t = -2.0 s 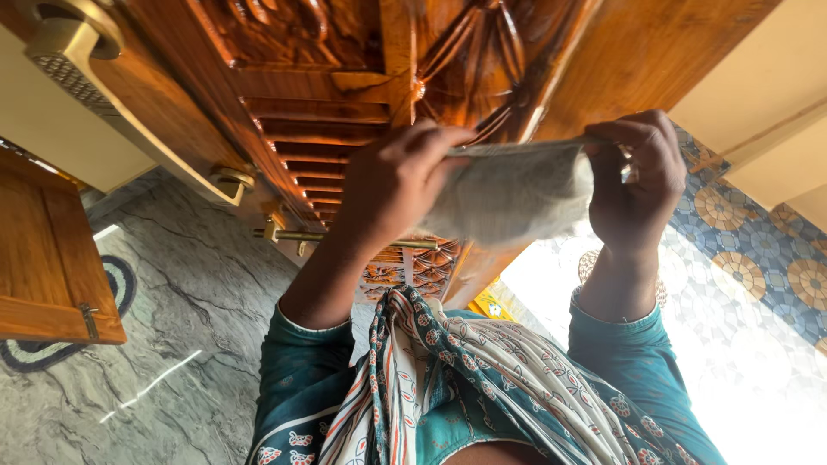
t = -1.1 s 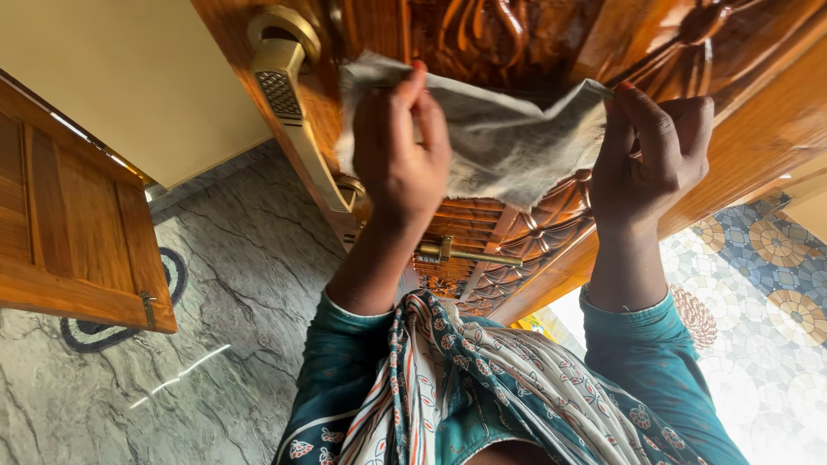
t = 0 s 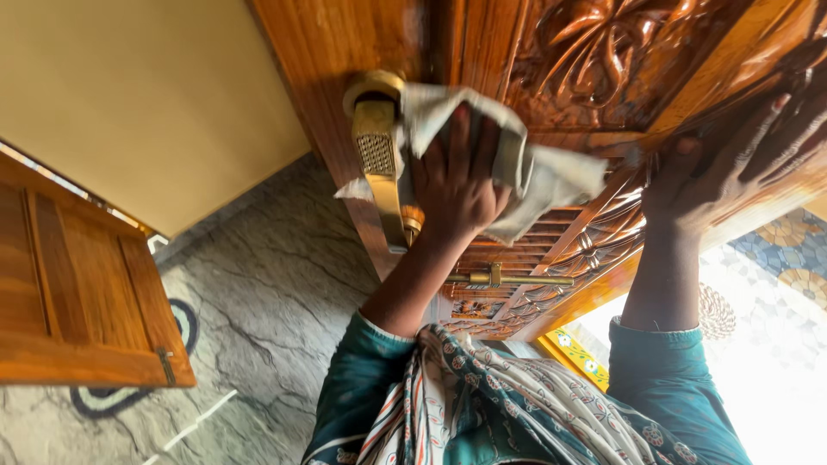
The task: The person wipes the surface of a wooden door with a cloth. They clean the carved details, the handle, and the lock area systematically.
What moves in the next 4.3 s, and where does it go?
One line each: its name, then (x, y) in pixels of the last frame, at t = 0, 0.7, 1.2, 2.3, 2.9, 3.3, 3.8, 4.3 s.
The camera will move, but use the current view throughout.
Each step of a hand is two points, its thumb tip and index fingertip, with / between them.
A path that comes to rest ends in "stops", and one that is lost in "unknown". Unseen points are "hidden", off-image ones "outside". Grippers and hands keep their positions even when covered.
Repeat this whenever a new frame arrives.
grey cleaning cloth: (485, 161) (458, 219) (518, 159) (738, 124) (720, 159) (706, 126) (548, 136) (442, 161)
left hand: (508, 161)/(487, 119) (491, 227)/(459, 181) (596, 179)/(537, 99) outside/(819, 73) (810, 190)/(773, 108) (789, 150)/(764, 66) (618, 130)/(559, 60) (477, 150)/(418, 101)
right hand: (694, 143)/(783, 100) (675, 167)/(765, 130) (681, 168)/(774, 134) outside outside outside (657, 191)/(727, 133) (587, 173)/(635, 124)

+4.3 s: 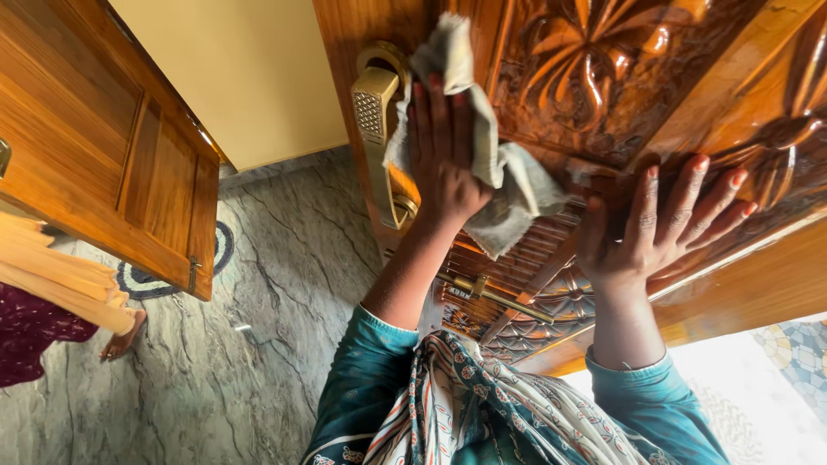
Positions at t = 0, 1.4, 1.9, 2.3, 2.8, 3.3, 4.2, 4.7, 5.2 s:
grey cleaning cloth: (468, 149) (491, 172) (514, 184) (594, 202) (747, 179) outside (695, 257) outside (779, 254)
left hand: (502, 147)/(462, 87) (549, 176)/(488, 98) (576, 178)/(530, 122) (662, 204)/(617, 139) outside outside (760, 291)/(811, 255) outside outside
right hand: (598, 198)/(654, 162) (624, 207)/(649, 160) (590, 204)/(646, 167) (707, 246)/(795, 221) outside outside outside outside outside

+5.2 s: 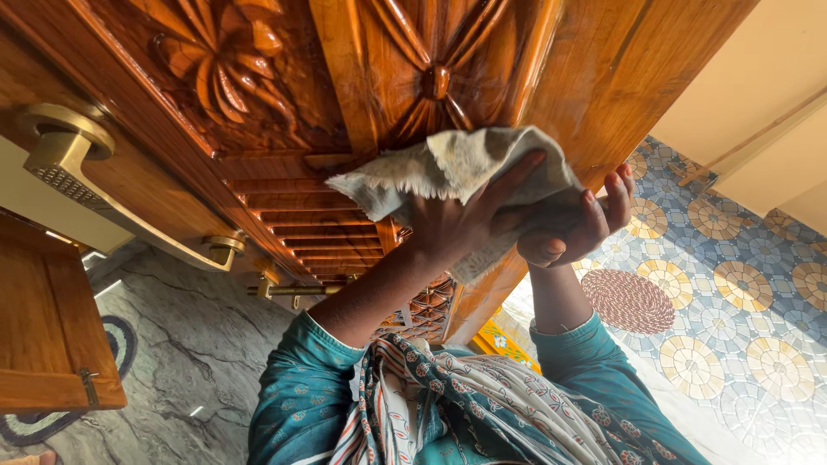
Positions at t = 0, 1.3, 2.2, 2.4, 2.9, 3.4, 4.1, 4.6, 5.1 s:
grey cleaning cloth: (465, 183) (357, 121) (369, 236) (373, 208) (324, 136) (255, 201) (278, 238) (177, 182) (242, 218)
left hand: (539, 213)/(534, 153) (462, 116)/(383, 25) (432, 264)/(405, 220) (455, 227)/(413, 170) (419, 134)/(351, 49) (322, 192)/(249, 147) (336, 223)/(251, 200) (231, 141)/(79, 100) (283, 205)/(219, 174)
right hand: (563, 256)/(588, 197) (495, 215)/(521, 175) (463, 211)/(482, 180) (460, 220)/(482, 182) (455, 219)/(484, 172) (441, 222)/(465, 180) (393, 228)/(409, 190) (366, 226)/(383, 189) (370, 234)/(386, 198)

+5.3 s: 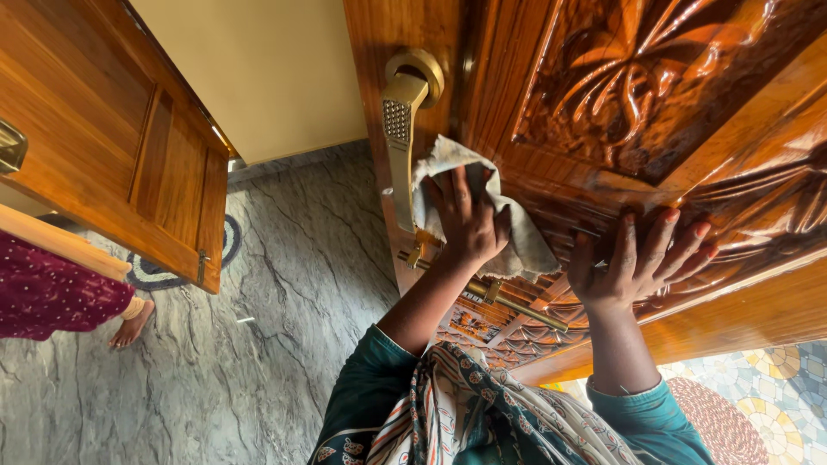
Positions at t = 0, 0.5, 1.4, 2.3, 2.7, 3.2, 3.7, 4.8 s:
grey cleaning cloth: (476, 209) (466, 195) (397, 143) (389, 227) (377, 163) (378, 175) (452, 183) (462, 201)
left hand: (502, 205)/(486, 178) (483, 194)/(480, 184) (413, 127)/(407, 91) (413, 240)/(393, 213) (398, 157)/(388, 119) (432, 202)/(411, 145) (458, 200)/(485, 182) (467, 228)/(494, 199)
right hand: (583, 234)/(630, 209) (578, 227)/(623, 199) (522, 233)/(544, 218) (524, 231)/(546, 218) (528, 234)/(548, 221) (527, 240)/(548, 228) (525, 236)/(546, 228) (496, 253)/(488, 246)

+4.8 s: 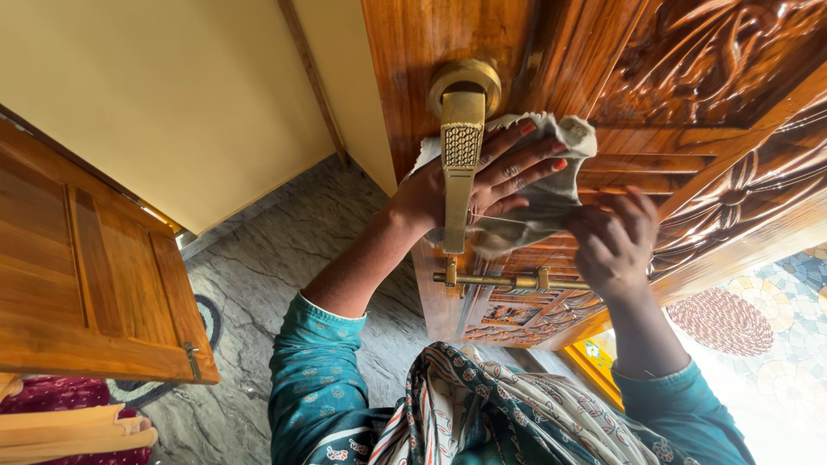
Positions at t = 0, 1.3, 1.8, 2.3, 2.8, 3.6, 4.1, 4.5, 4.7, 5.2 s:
grey cleaning cloth: (517, 178) (542, 179) (662, 186) (676, 211) (585, 214) (658, 217) (760, 135) (728, 156) (700, 190) (658, 236)
left hand: (529, 206)/(558, 163) (416, 258)/(417, 236) (587, 243)/(596, 215) (588, 223)/(575, 184) (579, 270)/(572, 196) (581, 236)/(562, 173) (605, 219)/(584, 175) (650, 211)/(634, 161) (654, 223)/(641, 167) (664, 215)/(653, 157)
right hand: (572, 220)/(566, 215) (500, 203)/(559, 156) (614, 214)/(690, 183) (598, 225)/(701, 204) (551, 223)/(561, 186) (611, 211)/(673, 182) (729, 123)/(823, 79) (685, 165)/(721, 113) (666, 197)/(689, 151) (625, 240)/(641, 208)

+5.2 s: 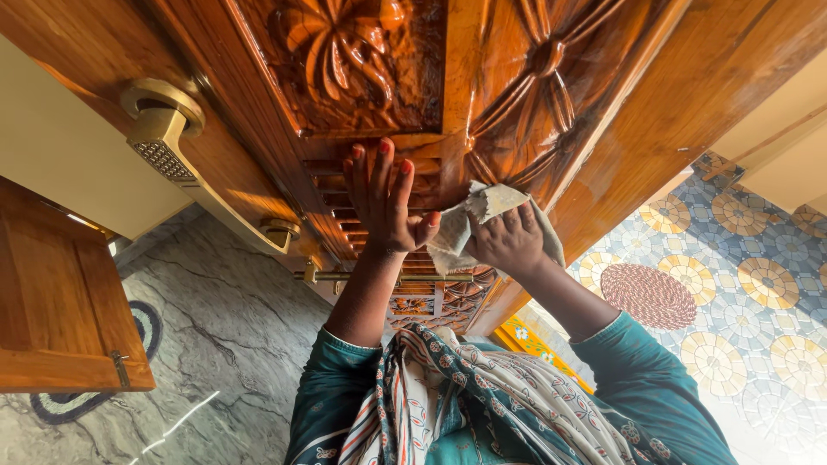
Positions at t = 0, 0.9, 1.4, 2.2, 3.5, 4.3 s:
grey cleaning cloth: (491, 226) (599, 95) (613, 174) (543, 222) (515, 170) (603, 157)
left hand: (432, 213)/(404, 159) (486, 184)/(462, 138) (490, 206)/(460, 155) (497, 191)/(477, 150) (487, 245)/(463, 201) (509, 229)/(492, 180)
right hand: (465, 233)/(469, 201) (552, 74)/outside (559, 173)/(643, 128) (493, 234)/(560, 204) (475, 194)/(492, 152) (543, 186)/(602, 128)

